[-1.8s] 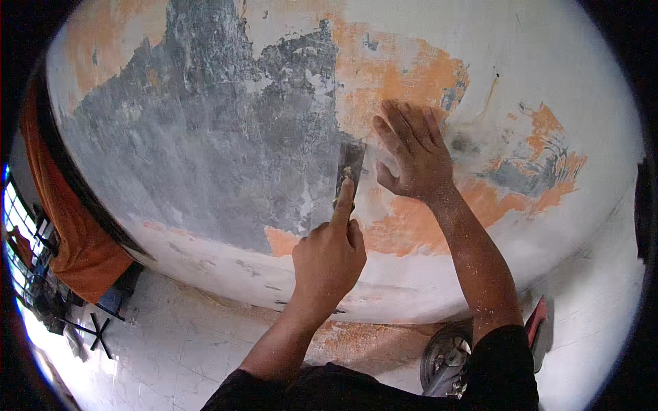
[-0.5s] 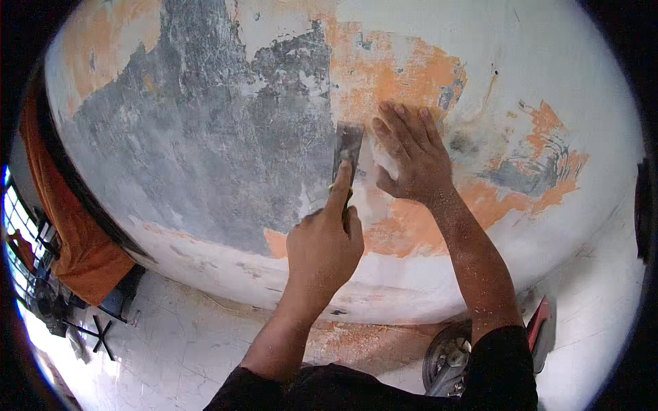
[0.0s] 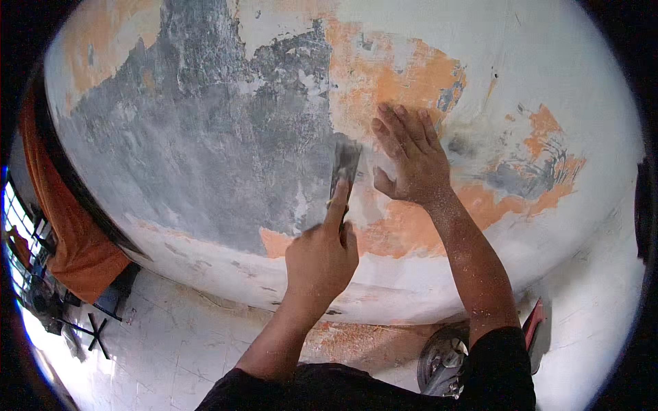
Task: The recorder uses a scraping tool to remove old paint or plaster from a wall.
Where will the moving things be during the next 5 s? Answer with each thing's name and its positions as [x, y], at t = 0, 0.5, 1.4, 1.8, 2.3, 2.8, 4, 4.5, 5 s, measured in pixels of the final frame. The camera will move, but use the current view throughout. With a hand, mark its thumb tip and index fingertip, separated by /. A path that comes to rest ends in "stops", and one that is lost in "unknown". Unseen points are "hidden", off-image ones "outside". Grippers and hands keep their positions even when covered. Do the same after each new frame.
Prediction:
metal scraper with black and yellow handle: [342, 182] [337, 163] [331, 180] [334, 169] [340, 164] [339, 174] [352, 196] [350, 199] [358, 177]
left hand: [344, 225]/[337, 181] [345, 214]/[337, 167] [339, 219]/[329, 175] [339, 216]/[330, 170] [344, 211]/[336, 164] [345, 209]/[335, 169] [321, 141]/[327, 103] [324, 123]/[334, 93] [323, 127]/[326, 89]
right hand: [376, 164]/[373, 119] [377, 164]/[372, 120] [374, 166]/[367, 122] [375, 166]/[369, 121] [379, 163]/[376, 119] [355, 198]/[358, 160] [339, 235]/[355, 203] [337, 239]/[356, 206] [341, 225]/[361, 190]

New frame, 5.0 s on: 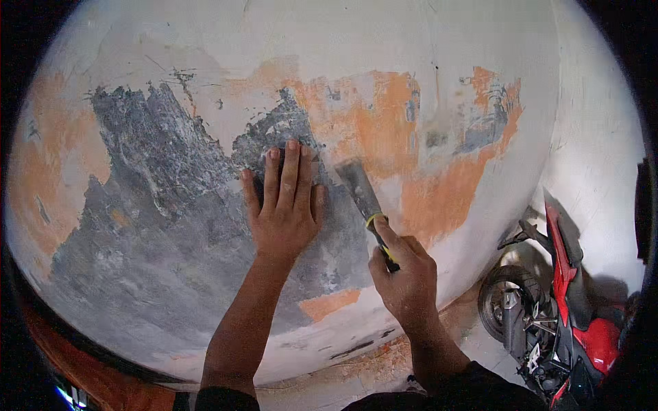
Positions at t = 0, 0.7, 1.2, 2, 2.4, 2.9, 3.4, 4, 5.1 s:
metal scraper with black and yellow handle: [370, 211] [375, 227] [376, 218] [376, 217] [379, 222] [371, 187] [377, 220] [371, 181] [373, 186]
right hand: [378, 257]/[381, 220] [383, 266]/[383, 233] [383, 260]/[385, 223] [387, 261]/[386, 226] [384, 256]/[383, 220] [387, 237]/[386, 202] [386, 253]/[387, 217] [383, 235]/[385, 192] [388, 231]/[386, 193]

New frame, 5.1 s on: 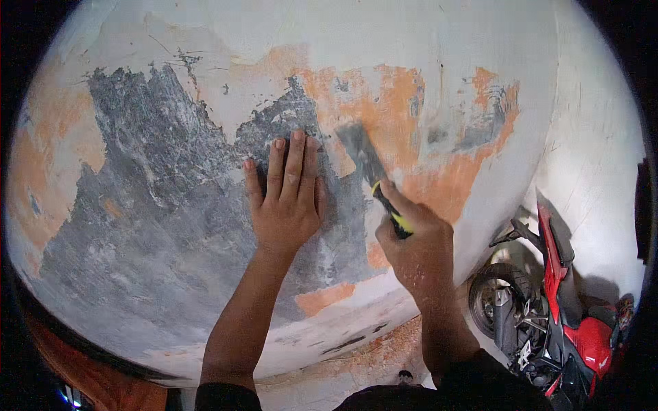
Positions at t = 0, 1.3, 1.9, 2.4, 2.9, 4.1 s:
metal scraper with black and yellow handle: [374, 179] [366, 153] [370, 191] [377, 173] [377, 145] [373, 188]
right hand: [389, 225]/[387, 186] [386, 199]/[381, 159] [386, 225]/[384, 187] [392, 214]/[389, 177] [391, 203]/[390, 166] [391, 218]/[385, 182]

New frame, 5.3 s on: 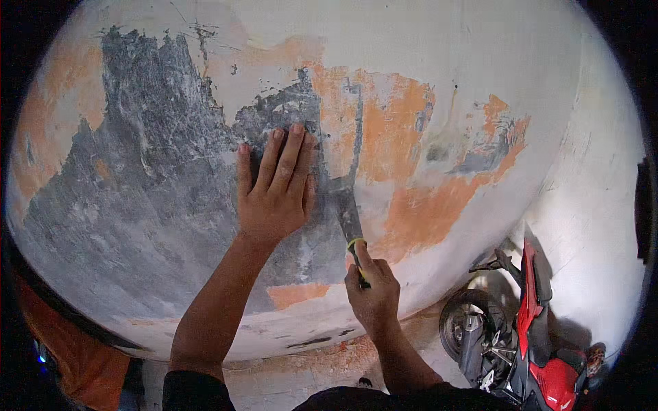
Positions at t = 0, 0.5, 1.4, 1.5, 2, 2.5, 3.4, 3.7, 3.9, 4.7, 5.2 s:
metal scraper with black and yellow handle: [353, 232] [359, 222] [355, 212] [352, 178] [355, 204] [348, 235] [348, 219] [351, 229] [344, 181] [338, 209] [338, 210]
right hand: [353, 262]/[360, 228] [361, 253]/[365, 216] [353, 248]/[359, 213] [353, 226]/[358, 187] [352, 243]/[359, 211] [347, 258]/[352, 225] [346, 249]/[351, 216] [348, 252]/[353, 224] [345, 228]/[351, 199] [354, 132]/[329, 108] [363, 112]/[349, 81]

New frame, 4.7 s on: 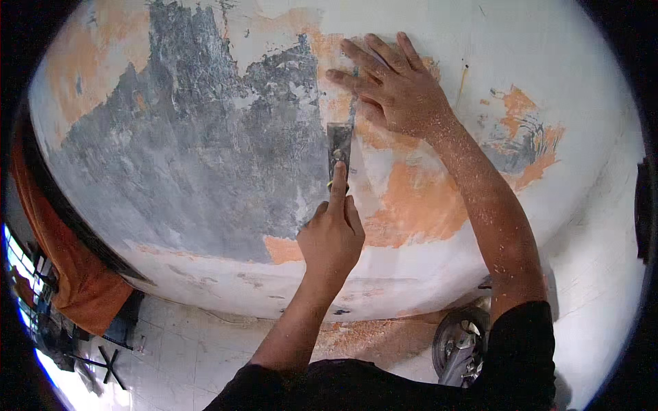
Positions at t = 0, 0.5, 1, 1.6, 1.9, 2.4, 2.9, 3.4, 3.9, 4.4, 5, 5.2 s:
metal scraper with black and yellow handle: [338, 171] [338, 171] [331, 177] [333, 183] [332, 181] [330, 182] [333, 175] [330, 179] [334, 189] [335, 164] [332, 173] [327, 190]
left hand: [347, 206]/[334, 167] [347, 203]/[336, 166] [340, 213]/[330, 173] [343, 214]/[329, 171] [344, 214]/[330, 173] [341, 217]/[329, 175] [343, 212]/[329, 170] [341, 208]/[329, 170] [343, 213]/[330, 173] [345, 199]/[331, 159] [343, 207]/[331, 167] [338, 217]/[326, 180]
right hand: [362, 98]/[337, 71] [374, 81]/[358, 49] [377, 81]/[368, 43] [381, 79]/[369, 40] [381, 80]/[369, 40] [381, 80]/[370, 39] [378, 81]/[367, 40] [372, 80]/[364, 38] stops

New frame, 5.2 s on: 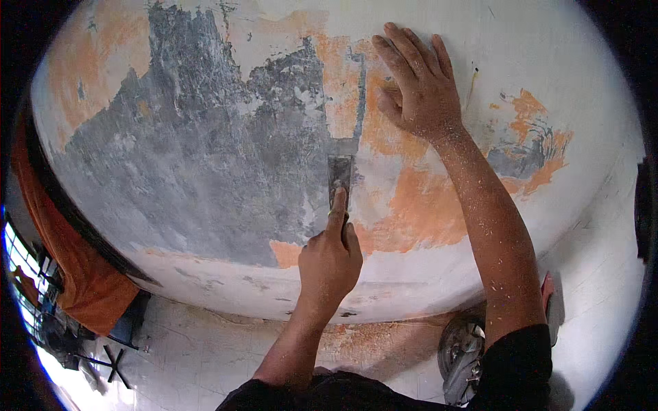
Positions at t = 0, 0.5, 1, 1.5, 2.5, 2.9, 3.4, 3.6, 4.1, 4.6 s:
metal scraper with black and yellow handle: [338, 196] [344, 173] [344, 192] [343, 182] [351, 188] [348, 186] [347, 170] [339, 172] [349, 175] [339, 178]
left hand: [348, 224]/[337, 186] [351, 207]/[341, 170] [353, 217]/[343, 179] [354, 219]/[337, 177] [360, 220]/[346, 181] [359, 215]/[345, 176] [355, 210]/[340, 168] [353, 203]/[337, 162] [361, 211]/[348, 170] [352, 208]/[338, 166]

